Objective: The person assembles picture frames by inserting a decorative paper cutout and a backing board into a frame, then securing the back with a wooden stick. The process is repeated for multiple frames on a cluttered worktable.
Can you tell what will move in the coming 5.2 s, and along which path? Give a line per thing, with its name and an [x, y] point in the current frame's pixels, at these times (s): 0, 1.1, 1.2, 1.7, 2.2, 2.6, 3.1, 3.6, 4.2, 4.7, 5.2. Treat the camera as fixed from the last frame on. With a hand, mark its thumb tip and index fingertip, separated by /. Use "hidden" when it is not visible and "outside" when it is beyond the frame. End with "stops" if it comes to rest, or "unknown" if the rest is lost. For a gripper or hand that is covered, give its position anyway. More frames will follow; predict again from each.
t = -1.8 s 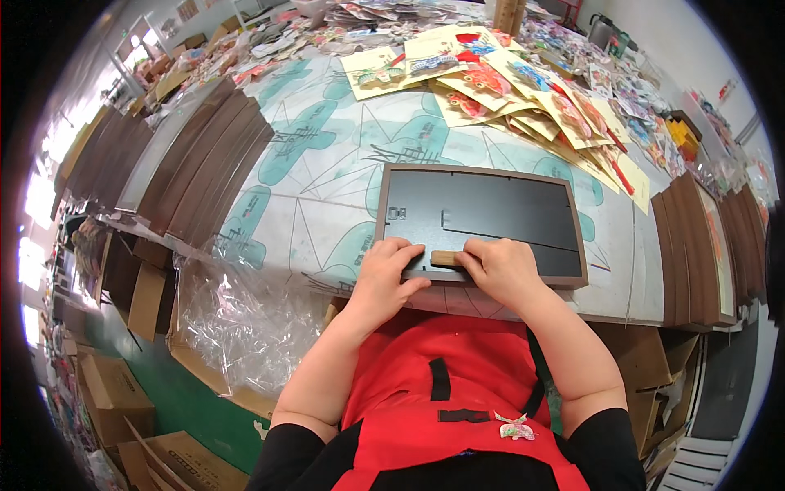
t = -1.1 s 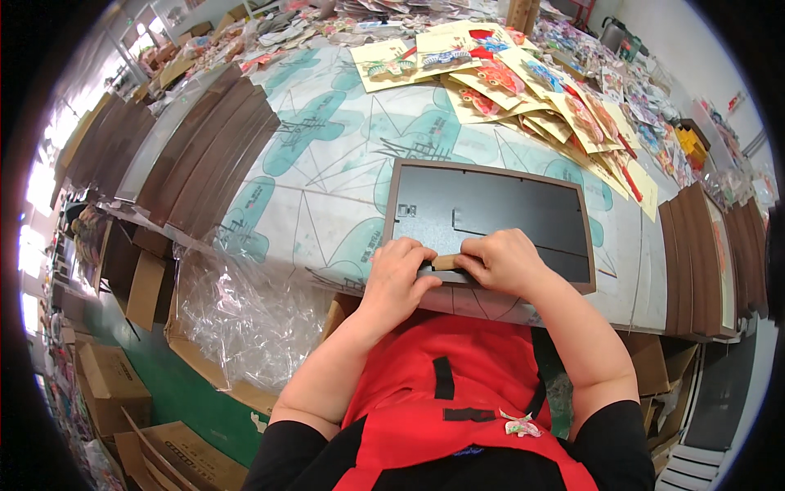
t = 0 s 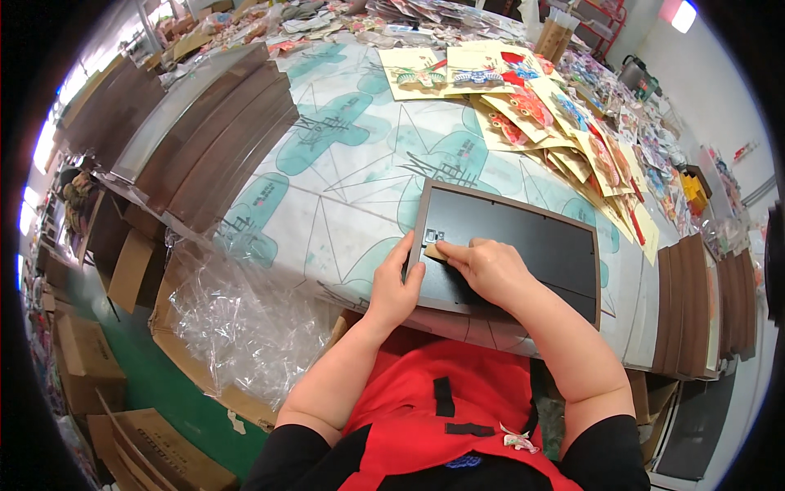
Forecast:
brown wooden picture frame: [510, 255] [509, 258] [510, 259] [507, 263] [504, 256] [505, 260] [506, 261] [510, 261] [459, 257] [468, 235] [462, 236]
black backing board: [510, 255] [509, 258] [510, 259] [507, 263] [504, 256] [505, 260] [506, 261] [510, 261] [459, 257] [468, 235] [462, 236]
flat wooden stick: [438, 253] [493, 211] [499, 209] [544, 227] [563, 238] [547, 314] [539, 318] [595, 301] [591, 306] [516, 306] [501, 307]
left hand: [419, 265]/[411, 234] [415, 268]/[409, 235] [416, 266]/[410, 233] [413, 268]/[409, 233] [400, 253]/[393, 218] [517, 334]/[530, 299] [527, 333]/[533, 312] [522, 331]/[529, 322] [419, 296]/[432, 274] [479, 320]/[493, 283] [495, 330]/[499, 305]
right hand: [451, 259]/[442, 249] [502, 226]/[498, 212] [511, 220]/[506, 208] [552, 242]/[549, 229] [569, 253]/[568, 246] [559, 320]/[565, 318] [554, 325]/[561, 321] [593, 316]/[602, 295] [591, 320]/[589, 310] [532, 308]/[539, 312] [515, 307]/[529, 306]

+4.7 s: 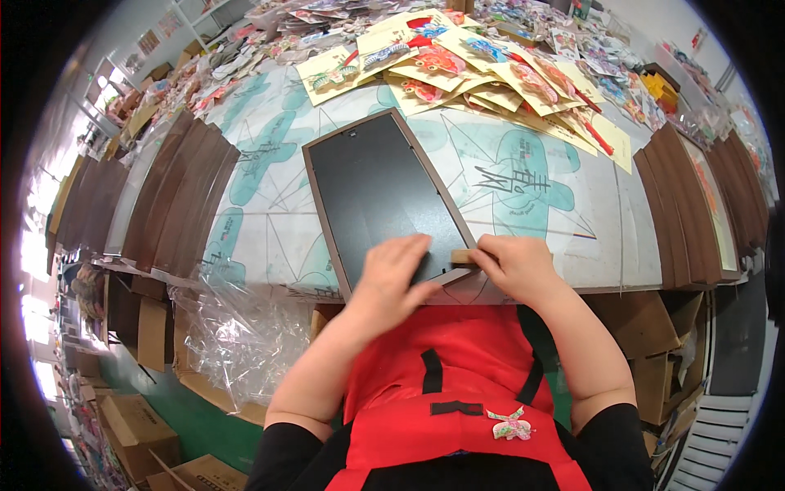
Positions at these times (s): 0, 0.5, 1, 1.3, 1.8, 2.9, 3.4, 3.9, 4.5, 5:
brown wooden picture frame: [383, 204] [382, 207] [384, 210] [388, 209] [423, 224] [422, 226] [432, 233] [426, 223] [427, 222] [434, 218]
black backing board: [383, 204] [382, 207] [384, 210] [388, 209] [424, 224] [422, 231] [435, 235] [430, 220] [435, 218] [443, 217]
flat wooden stick: [464, 257] [451, 262] [526, 238] [563, 226] [582, 234] stops
left hand: [424, 281]/[423, 240] [448, 286]/[440, 261] [435, 284]/[430, 258] [345, 248]/[326, 227] [372, 265]/[356, 241] [383, 142]/[374, 131] [403, 137]/[399, 137] [482, 319]/[489, 291] [483, 327]/[483, 319] [485, 327]/[486, 315]
right hand: [478, 254]/[490, 256] [463, 258]/[479, 253] [509, 254]/[508, 253] [569, 225]/[569, 216] [480, 224]/[490, 221] [468, 173]/[478, 181] [475, 175]/[483, 179] [473, 169]/[483, 177] [481, 169]/[489, 176] [490, 170]/[493, 165]

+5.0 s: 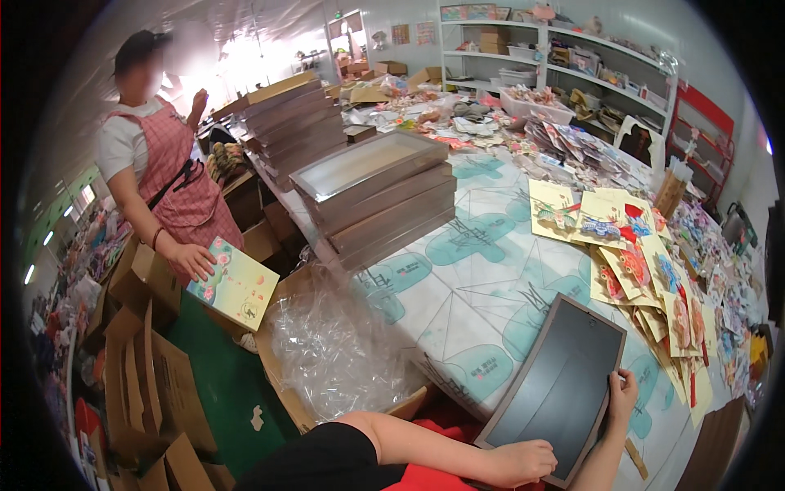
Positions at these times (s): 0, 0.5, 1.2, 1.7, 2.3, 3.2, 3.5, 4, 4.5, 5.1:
brown wooden picture frame: [558, 387] [551, 383] [547, 382] [550, 384] [551, 386] [534, 439] [525, 462] stops
black backing board: [558, 387] [556, 385] [541, 287] [472, 290] stops
cream card with red goldfish cutout: [634, 264] [634, 264] [634, 264] [634, 264] [641, 259] [578, 360] [603, 353] [581, 361] [571, 353] [661, 490]
left hand: [535, 482]/[543, 475] [539, 419]/[531, 383] [518, 294]/[514, 273] [574, 274]/[574, 264] [633, 257]/[632, 259] [594, 224]/[592, 207] [535, 323]/[534, 286] [516, 361]/[526, 351] [505, 366]/[518, 362] [637, 411]/[642, 399]
right hand: [612, 375]/[616, 372] [603, 368]/[608, 366] [609, 365]/[606, 365] [609, 364]/[607, 363] [607, 364]/[606, 363] [604, 416]/[605, 388] [609, 418]/[618, 394] [589, 421]/[598, 397] [587, 431]/[585, 411] [675, 490]/[676, 485]

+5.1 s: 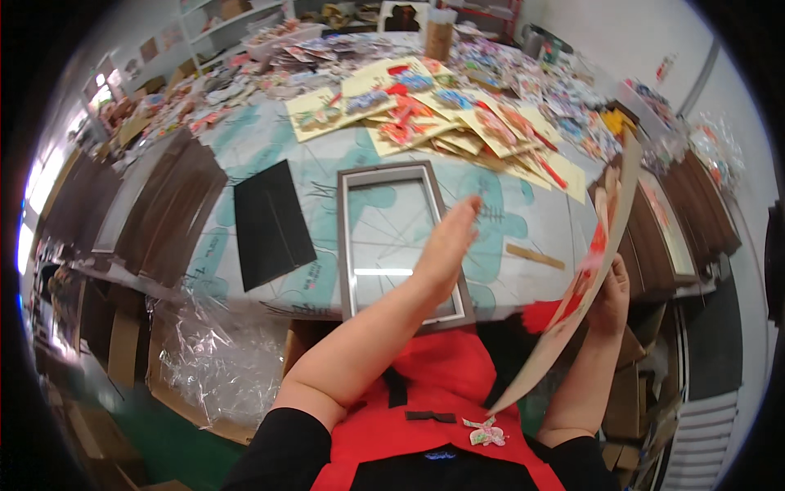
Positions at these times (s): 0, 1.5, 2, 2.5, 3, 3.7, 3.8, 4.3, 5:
brown wooden picture frame: [399, 245] [398, 251] [365, 264] [401, 246] stops
cream card with red goldfish cutout: [591, 270] [449, 241] [411, 256] [410, 245] [406, 245] [404, 249] stops
left hand: [478, 214]/[483, 203] [331, 261]/[331, 249] [334, 262]/[336, 251] [335, 264]/[338, 253] [336, 263]/[339, 253] [333, 265]/[338, 255] [335, 265]/[338, 254] [332, 265]/[336, 255] [314, 267]/[314, 249]
right hand: [606, 260]/[602, 256] [497, 246]/[494, 237] [462, 240]/[460, 235] [454, 217]/[454, 218] [448, 221]/[449, 215] [416, 231]/[421, 208] [401, 218]/[407, 193] [400, 219]/[395, 200] [447, 323]/[445, 309]

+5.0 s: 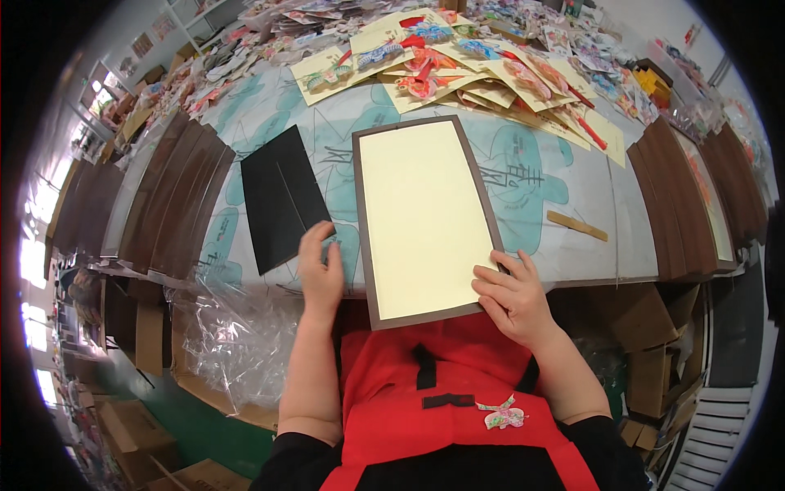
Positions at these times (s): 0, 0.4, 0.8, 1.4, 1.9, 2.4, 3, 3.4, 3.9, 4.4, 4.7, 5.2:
brown wooden picture frame: [428, 220] [424, 217] [421, 217] [370, 201] [424, 218] stops
black backing board: [285, 200] [286, 195] [289, 219] [446, 206] [428, 215] stops
flat wooden stick: [577, 226] [577, 226] [577, 226] [577, 226] [577, 226] [577, 226] [577, 226] [577, 226] [577, 226] [577, 226] [577, 226] [558, 186]
cream card with red goldfish cutout: [428, 220] [424, 217] [421, 217] [373, 182] [360, 142] hidden hidden hidden hidden hidden hidden hidden
left hand: [331, 245]/[329, 225] [294, 265]/[284, 250] [265, 291]/[264, 292] [371, 309]/[382, 302] [397, 320]/[372, 278] [405, 320]/[379, 277] [402, 315]/[386, 275] [402, 315]/[389, 271] [402, 314]/[397, 271] [410, 262]/[389, 218] [436, 236]/[426, 200] [449, 238]/[444, 208]
right hand: [482, 302]/[480, 287] [479, 318]/[476, 292] [477, 314]/[476, 292] [501, 277]/[496, 235] [482, 256]/[489, 212] [485, 276]/[494, 232] [487, 301]/[487, 253] [482, 295]/[482, 256] [482, 294]/[481, 262] [480, 289]/[478, 261] [566, 239]/[569, 220] [562, 209]/[560, 195]

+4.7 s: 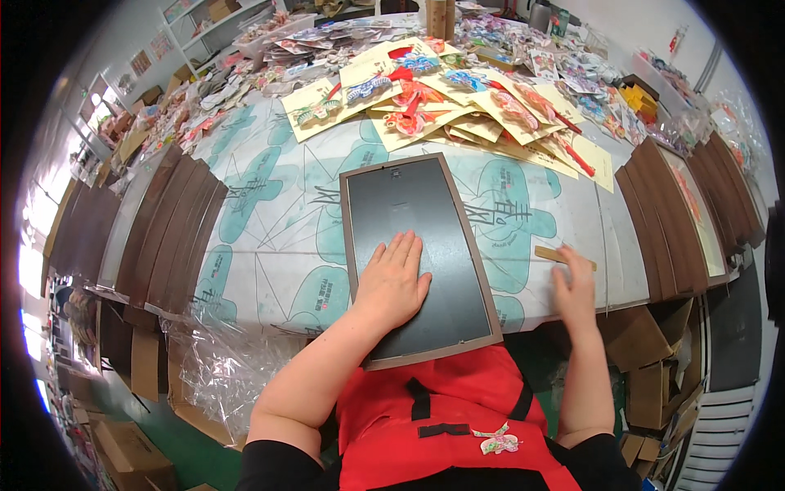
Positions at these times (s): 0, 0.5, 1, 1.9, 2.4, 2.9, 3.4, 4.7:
flat wooden stick: [564, 258] [547, 223] [398, 168] [387, 176] [356, 200] [429, 170] [465, 203] [381, 298]
left hand: [425, 276]/[415, 241] [438, 279]/[433, 249] [443, 281]/[434, 250] [445, 280]/[435, 249] [445, 277]/[436, 237] [444, 275]/[435, 245] [448, 274]/[439, 245] [432, 361]/[431, 339]
right hand: [554, 273]/[557, 254] [550, 242]/[548, 229] [411, 176]/[400, 165] [404, 188]/[392, 175] [379, 208]/[362, 200] [433, 189]/[426, 174] [474, 216]/[472, 208] [414, 313]/[383, 296]

